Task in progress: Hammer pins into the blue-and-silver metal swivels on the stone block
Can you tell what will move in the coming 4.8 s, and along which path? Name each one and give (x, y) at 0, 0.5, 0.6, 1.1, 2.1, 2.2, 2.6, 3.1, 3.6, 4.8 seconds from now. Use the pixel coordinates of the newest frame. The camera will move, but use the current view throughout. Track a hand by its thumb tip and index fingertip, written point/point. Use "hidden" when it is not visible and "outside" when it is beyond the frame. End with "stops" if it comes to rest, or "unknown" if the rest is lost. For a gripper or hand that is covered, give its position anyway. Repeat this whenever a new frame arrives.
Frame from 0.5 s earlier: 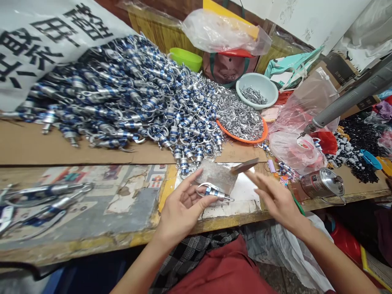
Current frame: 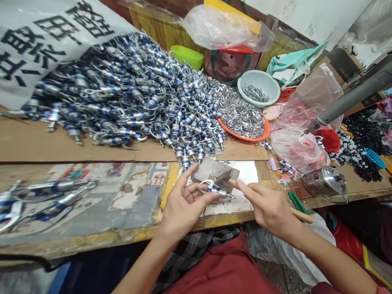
wooden-handled hammer: (265, 198) (269, 185) stops
blue-and-silver metal swivel: (215, 189) (111, 207) (79, 213) stops
blue-and-silver metal swivel: hidden hidden hidden (165, 154) (216, 186) (214, 186) (211, 184) (211, 188) (210, 192) (214, 191)
left hand: (220, 191)/(198, 166) (142, 169)/(134, 162) (165, 159)/(160, 156) (178, 161)/(163, 139) (209, 189)/(212, 181) (209, 189)/(208, 175) (209, 189)/(214, 181) (205, 190)/(208, 187) (214, 197)/(206, 173) (212, 190)/(198, 171)
right hand: (255, 198)/(237, 182) (262, 172)/(259, 165) (257, 156)/(253, 151) (243, 132)/(241, 133) (229, 163)/(224, 166) (225, 177)/(217, 184) (227, 183)/(215, 193) (226, 194)/(212, 195) (219, 198)/(217, 196) (251, 128)/(247, 128)

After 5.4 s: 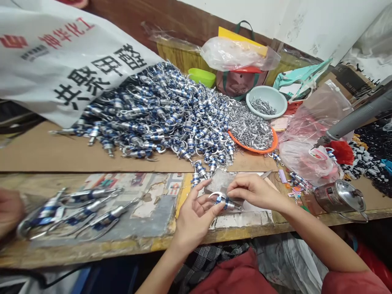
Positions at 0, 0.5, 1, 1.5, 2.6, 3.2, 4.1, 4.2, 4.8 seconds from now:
wooden-handled hammer: (278, 194) (278, 194) (278, 194) (278, 194) (274, 211) (284, 201) (292, 207) stops
blue-and-silver metal swivel: (224, 201) (224, 201) (224, 200) (220, 197) (225, 201) (228, 208) (222, 203) (219, 204) (219, 201)
left hand: (224, 202)/(210, 181) (223, 202)/(210, 180) (223, 202)/(210, 181) (223, 202)/(210, 181) (225, 201)/(210, 180) (224, 207)/(223, 204) (217, 205)/(210, 185) (216, 205)/(210, 185) (217, 203)/(221, 197)
right hand: (228, 193)/(228, 198) (223, 191)/(221, 196) (232, 193)/(225, 198) (224, 194)/(217, 191) (270, 213)/(249, 195) (274, 191)/(270, 181) (230, 181)/(226, 181) (219, 197)/(215, 199) (222, 202)/(221, 203)

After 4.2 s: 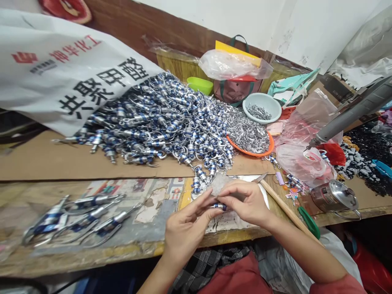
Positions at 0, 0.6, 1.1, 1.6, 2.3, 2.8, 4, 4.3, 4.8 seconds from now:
blue-and-silver metal swivel: (220, 206) (220, 202) (225, 186) (213, 138) (172, 125) (205, 163) (222, 199) (220, 200) (229, 208)
left hand: (217, 207)/(211, 188) (218, 205)/(222, 198) (224, 188)/(226, 188) (214, 131)/(213, 138) (170, 119)/(171, 125) (198, 159)/(198, 163) (221, 192)/(221, 194) (222, 199)/(215, 183) (228, 203)/(212, 187)
right hand: (220, 199)/(217, 200) (223, 203)/(222, 204) (237, 198)/(228, 187) (223, 144)/(210, 133) (142, 84)/(122, 60) (217, 171)/(209, 154) (233, 199)/(222, 194) (228, 210)/(221, 202) (252, 149)/(253, 145)

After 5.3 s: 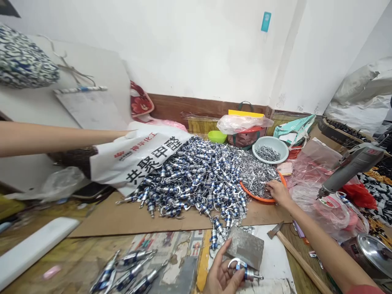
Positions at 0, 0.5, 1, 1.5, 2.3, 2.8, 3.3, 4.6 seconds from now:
wooden-handled hammer: (300, 260) (300, 260) (300, 260) (300, 260) (300, 260) hidden hidden (294, 286)
blue-and-silver metal swivel: (246, 272) (243, 266) (243, 264) (243, 266) (237, 261) (241, 263) hidden (242, 264)
left hand: (242, 264)/(226, 240) (240, 263)/(224, 238) (241, 263)/(227, 238) (241, 264)/(227, 236) (241, 265)/(228, 236) (243, 265)/(238, 246) unknown
right hand: (269, 186)/(265, 185) (234, 210)/(227, 206) (246, 249)/(246, 246) (246, 253)/(244, 257) (241, 256)/(236, 255) (234, 240)/(226, 232) (251, 253)/(243, 245) (276, 279)/(258, 255)

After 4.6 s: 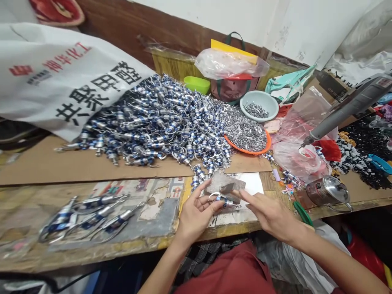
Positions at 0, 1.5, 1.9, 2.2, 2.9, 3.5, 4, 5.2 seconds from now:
wooden-handled hammer: (269, 211) (268, 194) (270, 194) (271, 195) (274, 197) stops
blue-and-silver metal swivel: (224, 200) (220, 211) (223, 214) (222, 214) (221, 215) (220, 213) (223, 214) (225, 200)
left hand: (224, 199)/(210, 179) (216, 214)/(216, 209) (215, 214)/(218, 210) (214, 213)/(217, 208) (217, 220)/(216, 195) (217, 211)/(221, 211) (222, 210)/(225, 213) (227, 202)/(213, 191)
right hand: (254, 208)/(239, 192) (253, 232)/(245, 222) (237, 176)/(231, 177) (240, 181)/(233, 179) (225, 211)/(224, 211) (233, 230)/(222, 225) (236, 224)/(223, 222) (245, 168)/(238, 162)

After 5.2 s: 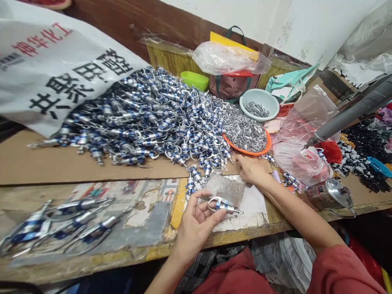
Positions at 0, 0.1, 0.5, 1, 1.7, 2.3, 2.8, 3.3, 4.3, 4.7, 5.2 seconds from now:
wooden-handled hammer: (277, 203) (277, 203) (277, 203) (277, 203) (277, 204) (271, 213) (278, 202) (282, 218) stops
small bunch of blue-and-silver swivels: (60, 223) (60, 223) (60, 223) (60, 223) (60, 223) (60, 223) (73, 221) (74, 225) (90, 219) (57, 212) hidden
left hand: (226, 209)/(210, 195) (226, 208)/(211, 196) (226, 209)/(211, 196) (225, 209)/(211, 195) (226, 209)/(210, 195) (227, 209)/(212, 194) (112, 232)/(90, 212) (69, 248)/outside (86, 233)/(97, 213) (72, 226)/(69, 223) unknown
right hand: (245, 170)/(237, 163) (242, 170)/(238, 168) (230, 200)/(222, 204) (231, 207)/(222, 209) (266, 202)/(259, 188) (263, 211)/(251, 195) (269, 197)/(268, 187) (145, 242)/(122, 215) (88, 232)/(98, 198) (56, 224)/(66, 188) outside

